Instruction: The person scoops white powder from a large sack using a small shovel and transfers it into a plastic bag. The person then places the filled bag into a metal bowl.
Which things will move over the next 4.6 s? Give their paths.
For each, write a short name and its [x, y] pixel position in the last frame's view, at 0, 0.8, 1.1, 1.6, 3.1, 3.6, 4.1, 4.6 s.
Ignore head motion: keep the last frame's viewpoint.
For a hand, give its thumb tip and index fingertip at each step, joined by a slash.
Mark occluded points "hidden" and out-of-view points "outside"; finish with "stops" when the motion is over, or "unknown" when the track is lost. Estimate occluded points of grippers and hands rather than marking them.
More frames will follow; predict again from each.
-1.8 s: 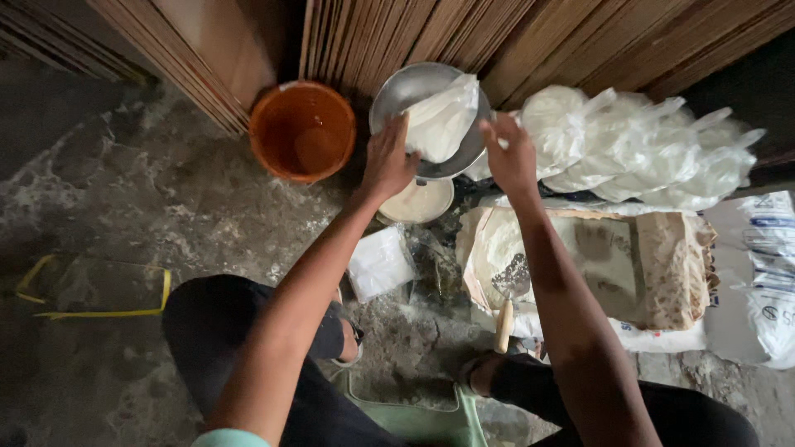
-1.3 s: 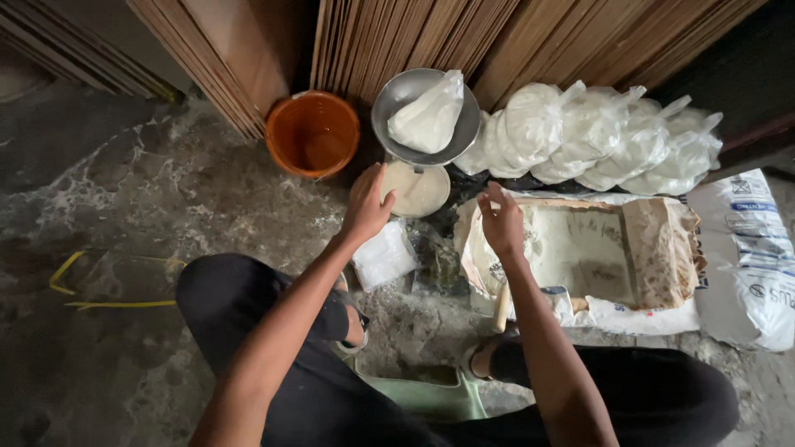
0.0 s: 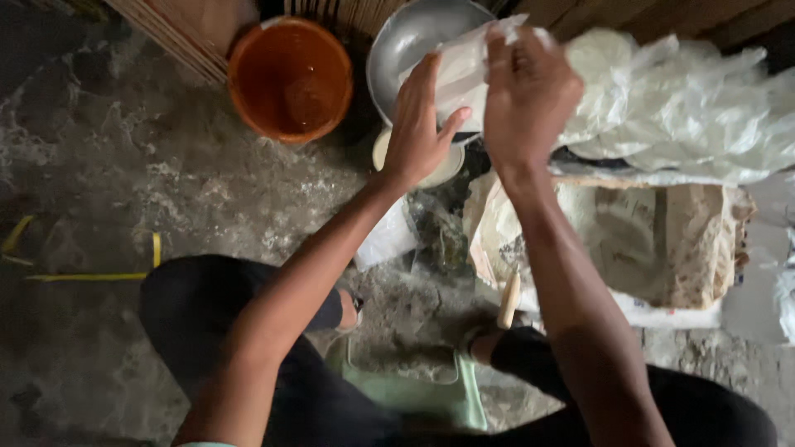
clear plastic bag of white powder: [465, 77] [442, 244] [450, 247] [449, 251] [441, 248] [451, 252] [445, 253] [442, 253]
left hand: [468, 110]/[438, 56] [431, 245]/[432, 216] [448, 248]/[463, 233] [447, 225]/[448, 226] [443, 220]/[441, 213] [443, 235]/[450, 225] [441, 230]/[443, 229] [426, 224]/[426, 232]
right hand: [498, 28]/[491, 58] [456, 246]/[449, 260] [462, 248]/[457, 258] [474, 282]/[474, 286] [462, 281]/[463, 283] [456, 268]/[474, 266] [461, 274]/[459, 275] [475, 273]/[467, 270]

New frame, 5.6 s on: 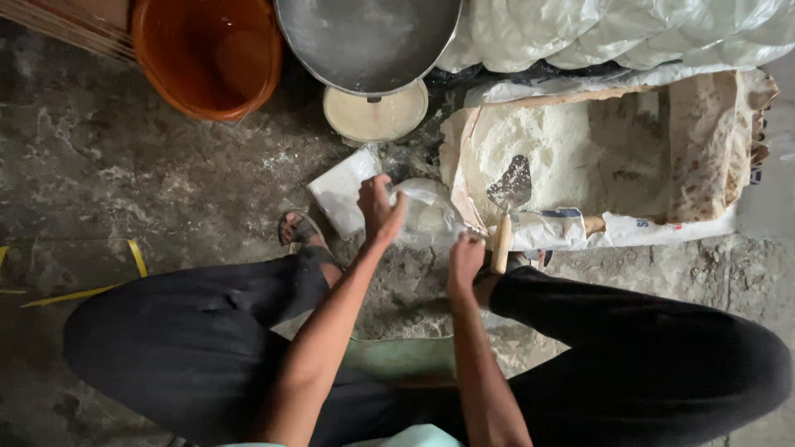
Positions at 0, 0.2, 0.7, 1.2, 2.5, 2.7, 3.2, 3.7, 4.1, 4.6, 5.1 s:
metal trowel with wooden handle: [508, 200] [508, 200] [508, 200] [528, 199] [547, 166] [555, 176] [521, 234] [460, 262] [448, 235] [459, 237] [462, 241]
left hand: [402, 196]/[393, 187] [419, 211]/[420, 204] [419, 213]/[418, 198] [455, 201]/[464, 177] [504, 116]/[519, 99] [503, 127]/[519, 107] [427, 200]/[412, 164] [397, 210]/[385, 183] [396, 218]/[389, 190] [400, 224]/[391, 192] [415, 222]/[407, 207]
right hand: [461, 231]/[457, 238] [431, 222]/[429, 213] [481, 226]/[492, 221] [507, 247]/[521, 243] [533, 197]/[538, 199] [537, 212]/[543, 211] [528, 285]/[525, 279] [492, 312]/[490, 292] [482, 263]/[481, 252] [462, 287]/[472, 270] [464, 285]/[467, 268]

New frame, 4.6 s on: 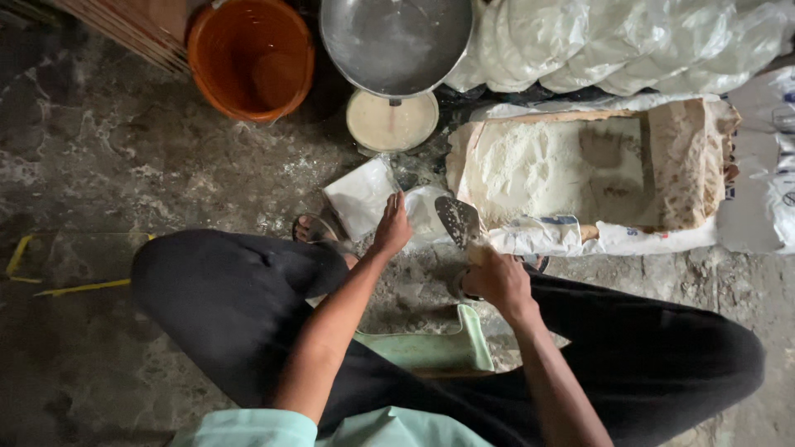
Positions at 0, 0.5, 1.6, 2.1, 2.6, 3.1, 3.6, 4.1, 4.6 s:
metal trowel with wooden handle: [463, 231] [467, 229] [529, 191] [517, 173] [524, 183] [525, 220] [472, 251] [460, 231] [465, 228]
left hand: [407, 224]/[401, 193] [422, 219]/[415, 206] [505, 148]/[513, 139] [496, 130]/[508, 123] [493, 137]/[507, 126] [455, 181]/[460, 159] [413, 219]/[409, 185] [407, 222]/[411, 190] [406, 221]/[400, 212]
right hand: [466, 276]/[474, 262] [469, 267]/[471, 256] [507, 230]/[513, 241] [498, 206]/[508, 211] [507, 220]/[513, 227] [508, 268]/[517, 273] [484, 308]/[489, 314] [471, 270]/[474, 264] [483, 266]/[484, 270]

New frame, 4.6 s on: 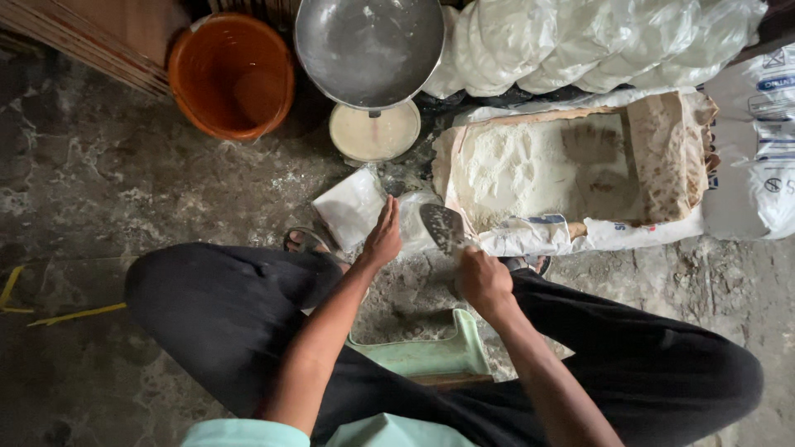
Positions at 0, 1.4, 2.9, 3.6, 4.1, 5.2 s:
metal trowel with wooden handle: [447, 233] [494, 209] [482, 234] [450, 247] [455, 237] [525, 218]
left hand: [391, 230]/[384, 221] [456, 171]/[471, 148] [414, 237]/[414, 224] [404, 238]/[404, 220] [401, 237]/[402, 220] [457, 198]/[465, 180]
right hand: [468, 270]/[469, 273] [488, 250]/[500, 244] [486, 286]/[498, 272] [470, 291]/[477, 278] [471, 275]/[472, 272] [517, 262]/[526, 264]

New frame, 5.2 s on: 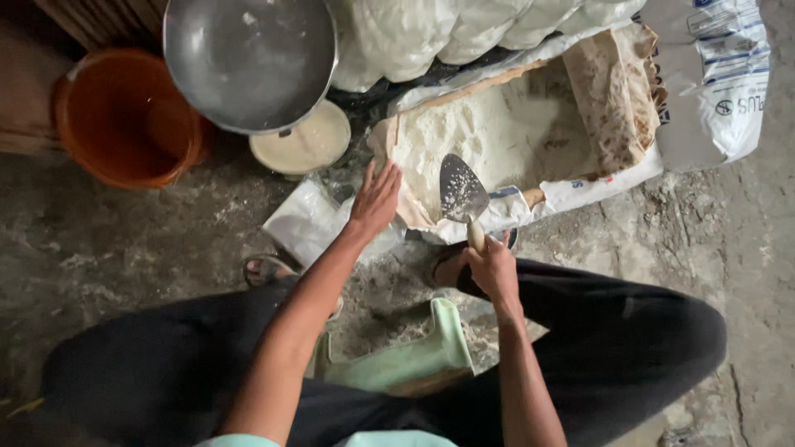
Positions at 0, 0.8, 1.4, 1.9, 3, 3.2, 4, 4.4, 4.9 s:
metal trowel with wooden handle: [465, 201] [461, 134] [439, 150] [441, 199] [396, 237] [415, 242] [430, 196] [440, 195] [412, 238]
left hand: [395, 194]/[399, 172] [407, 121]/[426, 101] [402, 130]/[416, 110] [385, 161]/[384, 139] [346, 243]/[330, 217] [352, 233]/[333, 208] [399, 189]/[397, 156] [396, 186]/[395, 158] [346, 228]/[336, 201]
right hand: [465, 250]/[477, 249] [458, 175]/[467, 166] [444, 192]/[450, 183] [444, 251]/[457, 235] [409, 286]/[416, 270] [432, 298]/[442, 281] [433, 232]/[448, 224] [440, 235]/[455, 227] [434, 294]/[446, 273]

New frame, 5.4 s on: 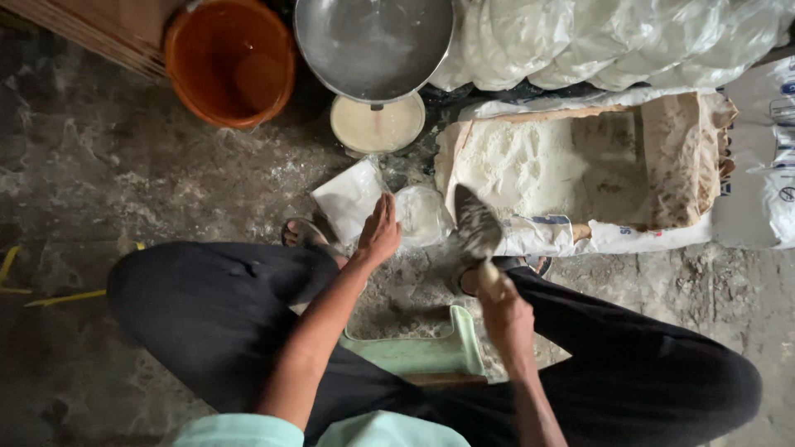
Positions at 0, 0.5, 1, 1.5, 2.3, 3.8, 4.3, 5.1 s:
clear plastic bag of white powder: [421, 216] [421, 216] [419, 215] [407, 222] [379, 101] [363, 22] stops
metal trowel with wooden handle: [478, 233] [496, 201] stops
left hand: [398, 225]/[392, 197] [401, 224]/[376, 200] [407, 214]/[401, 213] [394, 230]/[396, 199] [400, 140]/[365, 46] [344, 101]/[299, 29] [322, 177]/[303, 137] [350, 99]/[329, 54]
right hand: [477, 291]/[492, 275] [437, 239]/[452, 262] [438, 209]/[438, 211] [420, 221]/[414, 218] [349, 107]/[345, 71] [457, 85]/[465, 57] [472, 176]/[483, 140] [410, 100]/[421, 65]

